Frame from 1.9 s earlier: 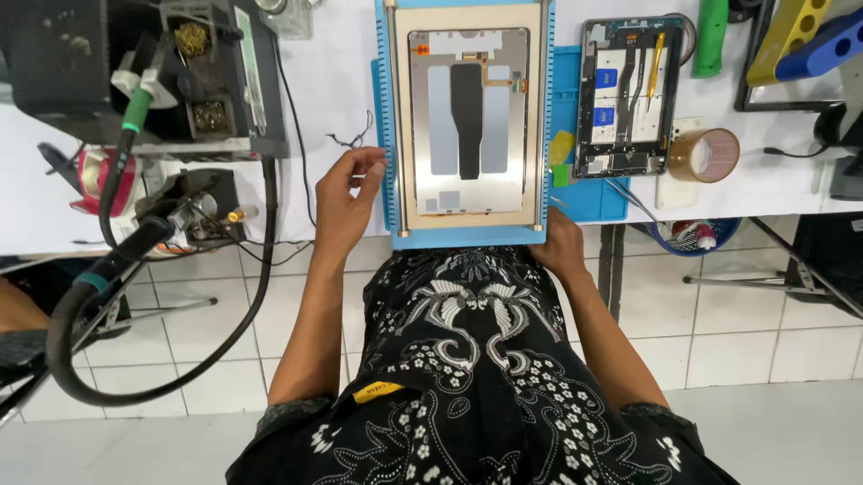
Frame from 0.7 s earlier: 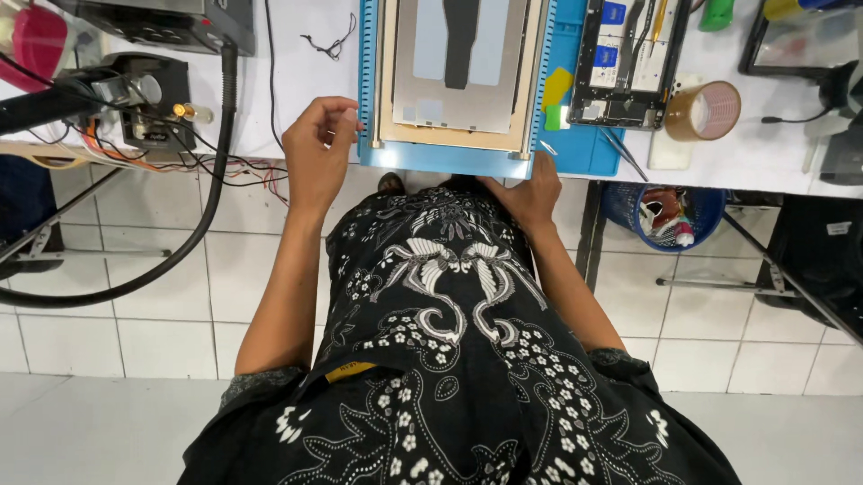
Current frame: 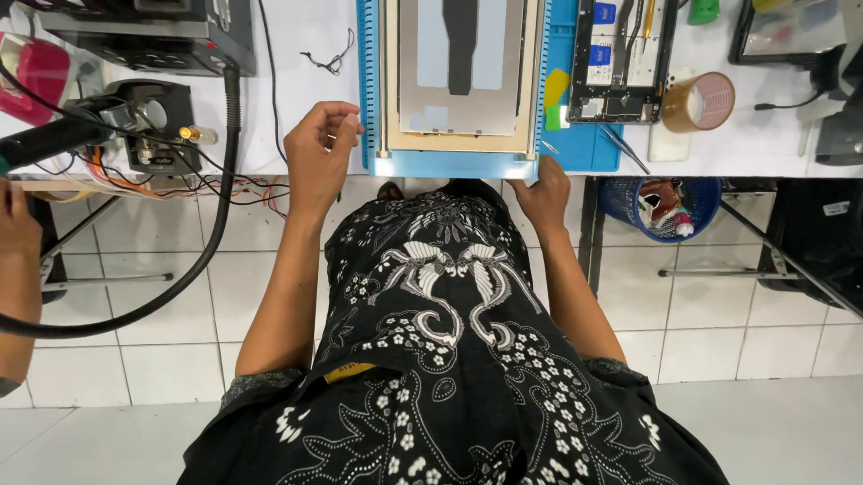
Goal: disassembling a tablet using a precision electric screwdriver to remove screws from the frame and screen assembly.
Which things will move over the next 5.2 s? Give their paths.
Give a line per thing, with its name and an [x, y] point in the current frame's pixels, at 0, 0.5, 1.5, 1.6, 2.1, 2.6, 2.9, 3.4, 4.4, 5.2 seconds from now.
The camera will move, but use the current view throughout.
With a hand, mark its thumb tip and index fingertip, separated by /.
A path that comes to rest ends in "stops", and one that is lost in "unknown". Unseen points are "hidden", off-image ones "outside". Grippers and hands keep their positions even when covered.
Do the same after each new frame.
left hand: [351, 117]/[357, 107] [366, 139]/[370, 127] [350, 46]/[353, 33] [349, 23]/[354, 9] outside outside outside outside outside outside
right hand: [502, 166]/[527, 167] [504, 188]/[523, 173] [466, 148]/[467, 120] [459, 152]/[463, 121] [452, 149]/[461, 123] [469, 129]/[477, 97] [476, 127]/[485, 96] [487, 128]/[498, 97] [497, 121]/[513, 89] [461, 95]/[514, 62]

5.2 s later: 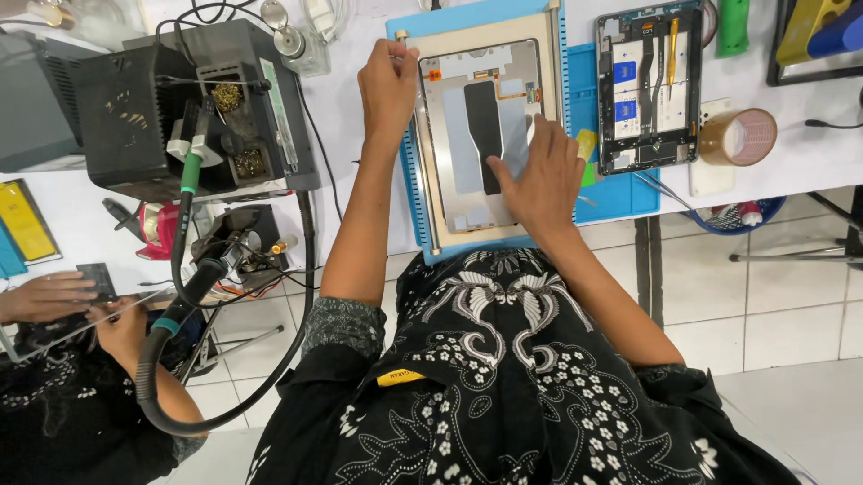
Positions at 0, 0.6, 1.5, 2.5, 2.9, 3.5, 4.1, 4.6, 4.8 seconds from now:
silver-backed tablet screen panel: [484, 135] [484, 135] [446, 155] [453, 145] [451, 147] [454, 145] [458, 150] [477, 146] [483, 141]
left hand: [412, 51]/[408, 61] [421, 173]/[418, 160] [405, 169]/[410, 168] [416, 160]/[415, 162] [421, 157]/[413, 149] [432, 158]/[422, 136] [451, 161]/[442, 131] [490, 156]/[477, 115] [491, 152]/[481, 108]
right hand: [491, 158]/[535, 121] [515, 146]/[547, 113] [521, 137]/[526, 126] [517, 140]/[527, 118] [518, 141]/[527, 118] [515, 144]/[525, 118] [486, 168]/[508, 127] [473, 197]/[502, 120] [498, 174]/[520, 109]

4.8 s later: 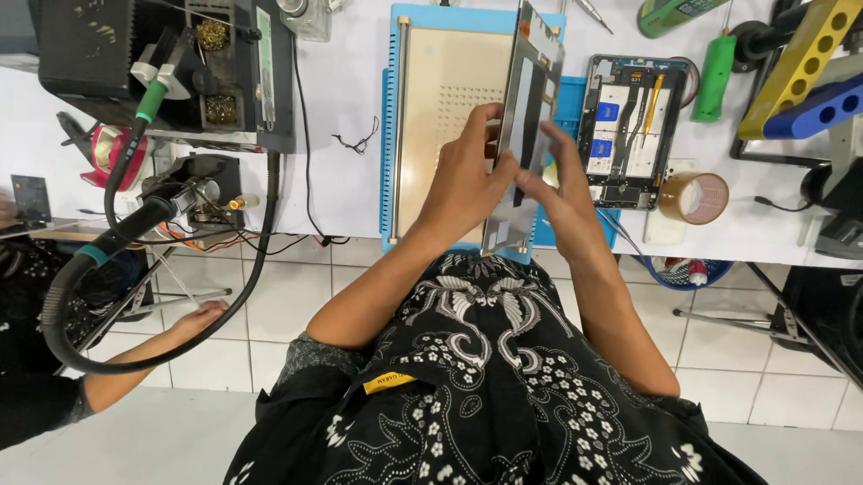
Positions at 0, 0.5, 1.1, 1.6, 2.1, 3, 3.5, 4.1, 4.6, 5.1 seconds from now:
silver-backed tablet screen panel: [523, 129] [550, 130] [468, 133] [478, 136] [475, 138] [565, 169] [650, 172] [663, 171] [589, 161] [507, 159]
left hand: [508, 153]/[506, 109] [487, 137]/[483, 103] [480, 94]/[537, 78] [526, 101]/[576, 130] [440, 111]/[497, 95] [483, 133]/[482, 103] [461, 159]/[457, 95] [460, 162]/[458, 99] [475, 153]/[482, 127] [454, 170]/[457, 165]
right hand: [511, 175]/[540, 121] [587, 173]/[598, 160] [396, 227]/[438, 220] [391, 231]/[434, 237] [466, 209]/[486, 190] [592, 205]/[587, 180] [670, 216]/[647, 185] [681, 217]/[643, 169] [618, 198]/[603, 175] [547, 167]/[548, 157]

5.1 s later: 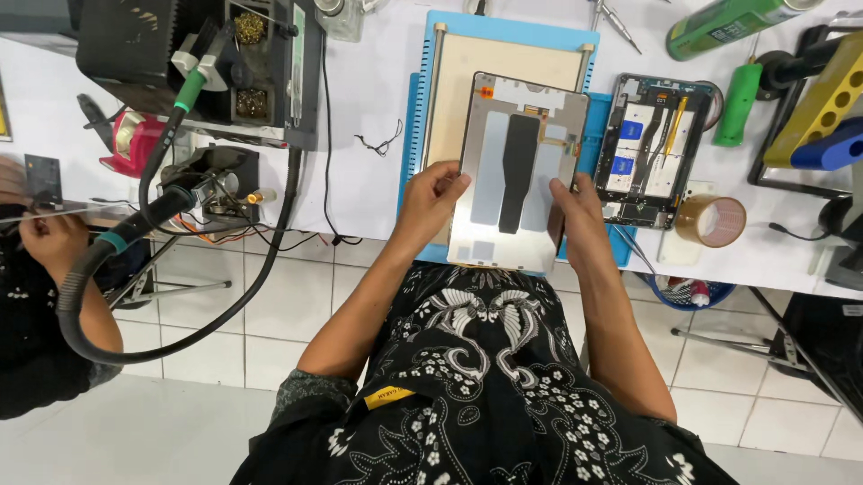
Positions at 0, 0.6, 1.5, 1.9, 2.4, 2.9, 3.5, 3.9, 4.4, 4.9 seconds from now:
silver-backed tablet screen panel: [519, 172] [503, 149] [502, 147] [499, 147] [500, 148] [499, 148] [518, 148] stops
left hand: [465, 179]/[468, 174] [453, 152]/[446, 146] [451, 154]/[443, 143] [447, 154]/[441, 143] [446, 157]/[440, 145] [445, 155]/[438, 144] [427, 148]/[422, 136] [416, 164]/[416, 159] [410, 177]/[409, 173] [428, 182]/[425, 176]
right hand: [558, 182]/[559, 171] [551, 161]/[554, 150] [559, 162]/[561, 151] [556, 159]/[559, 149] [556, 160]/[559, 150] [554, 161]/[556, 153] [600, 213]/[598, 201] [537, 267]/[556, 262] [534, 264]/[558, 269] [533, 256]/[553, 259]

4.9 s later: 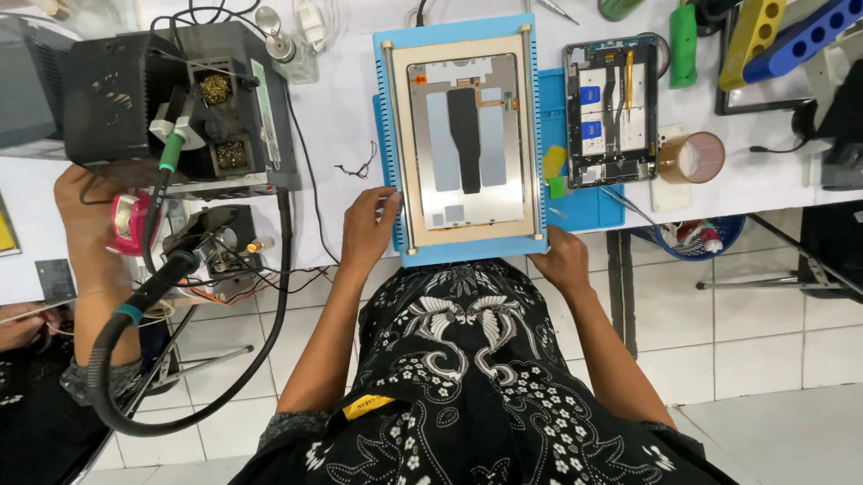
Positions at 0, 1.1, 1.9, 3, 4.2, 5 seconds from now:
left hand: [397, 195]/[394, 191] [400, 190]/[394, 187] [403, 189]/[396, 183] [402, 191]/[394, 184] [413, 168]/[403, 154] [456, 175]/[442, 131]
right hand: [522, 244]/[542, 242] [513, 242]/[539, 229] [509, 237]/[537, 227] [508, 239]/[537, 222] [571, 169]/[577, 144] unknown

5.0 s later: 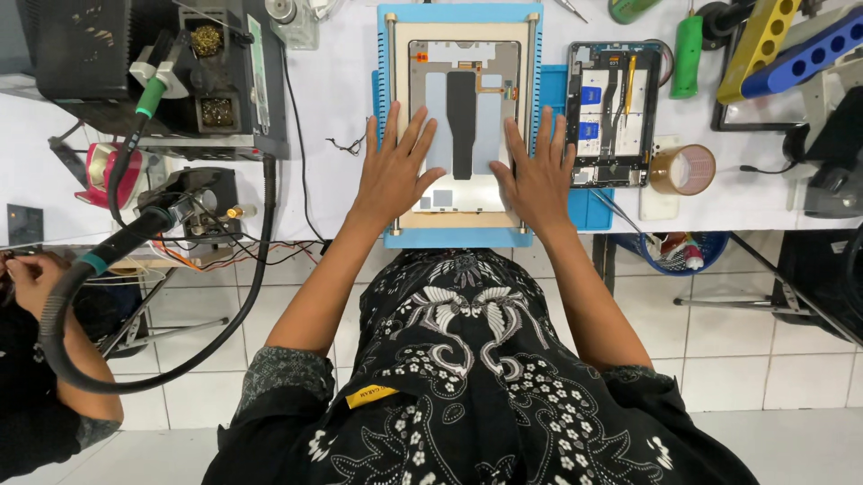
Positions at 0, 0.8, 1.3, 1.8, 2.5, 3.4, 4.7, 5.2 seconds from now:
green electric screwdriver: [686, 57] [686, 57] [686, 57] [681, 47] [564, 223] [506, 240] [509, 236] [514, 237]
left hand: [446, 169]/[436, 122] [487, 162]/[481, 100] [487, 166]/[488, 126] [417, 203]/[418, 192] [491, 186]/[495, 166] [406, 135]/[419, 145] [429, 118]/[428, 117] unknown

